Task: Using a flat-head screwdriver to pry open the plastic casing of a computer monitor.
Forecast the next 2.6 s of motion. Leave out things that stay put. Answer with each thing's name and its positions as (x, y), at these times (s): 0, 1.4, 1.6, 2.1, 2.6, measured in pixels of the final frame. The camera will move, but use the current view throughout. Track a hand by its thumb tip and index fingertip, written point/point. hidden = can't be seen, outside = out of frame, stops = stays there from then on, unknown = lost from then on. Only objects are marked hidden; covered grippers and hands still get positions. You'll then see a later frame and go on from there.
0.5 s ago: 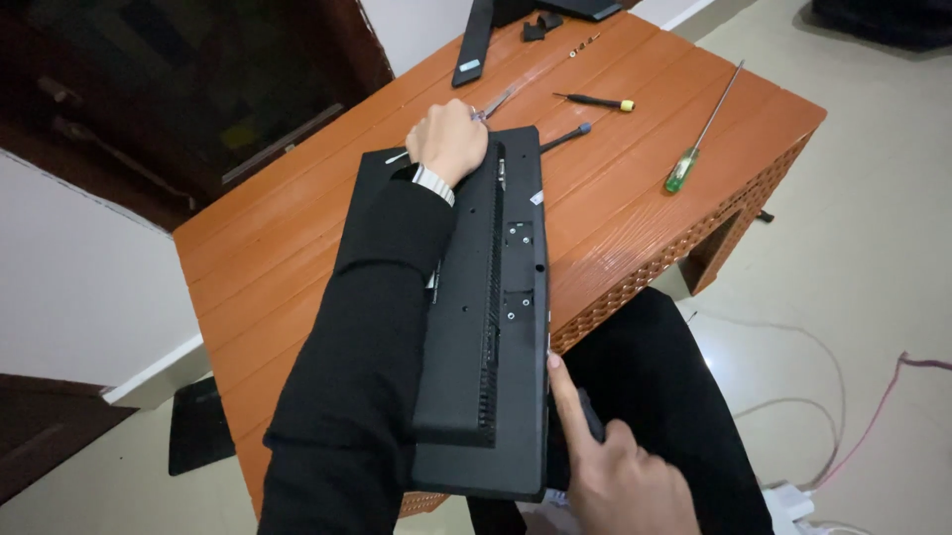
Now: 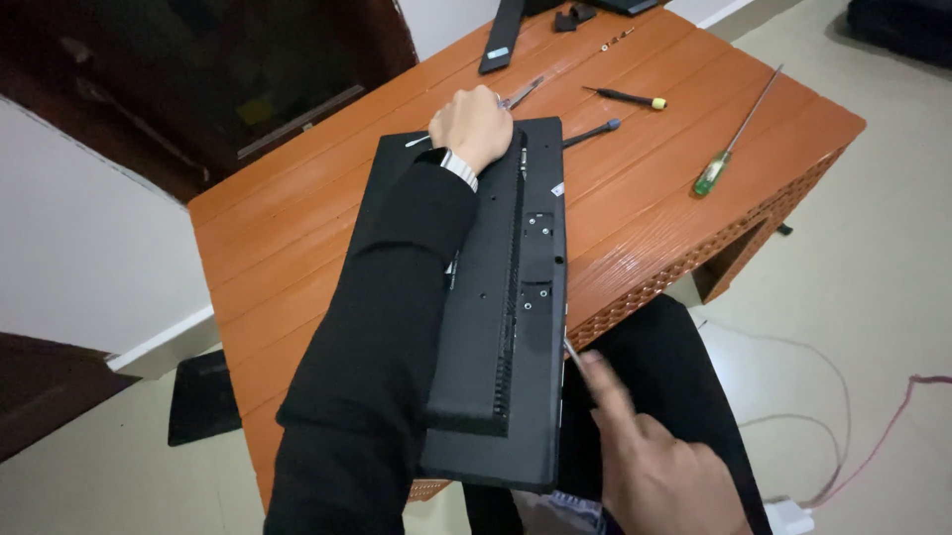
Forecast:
black-handled flat-head screwdriver: (593, 388) (611, 317) (602, 316) hidden hidden
left hand: (495, 110)/(492, 120) (494, 115)/(499, 128) (493, 117)/(503, 128) (492, 121)/(501, 132) (489, 125)/(496, 139)
right hand: (603, 431)/(594, 360) (586, 332)/(609, 323) (581, 336)/(587, 320) (575, 329)/(584, 316) (569, 301)/(586, 298)

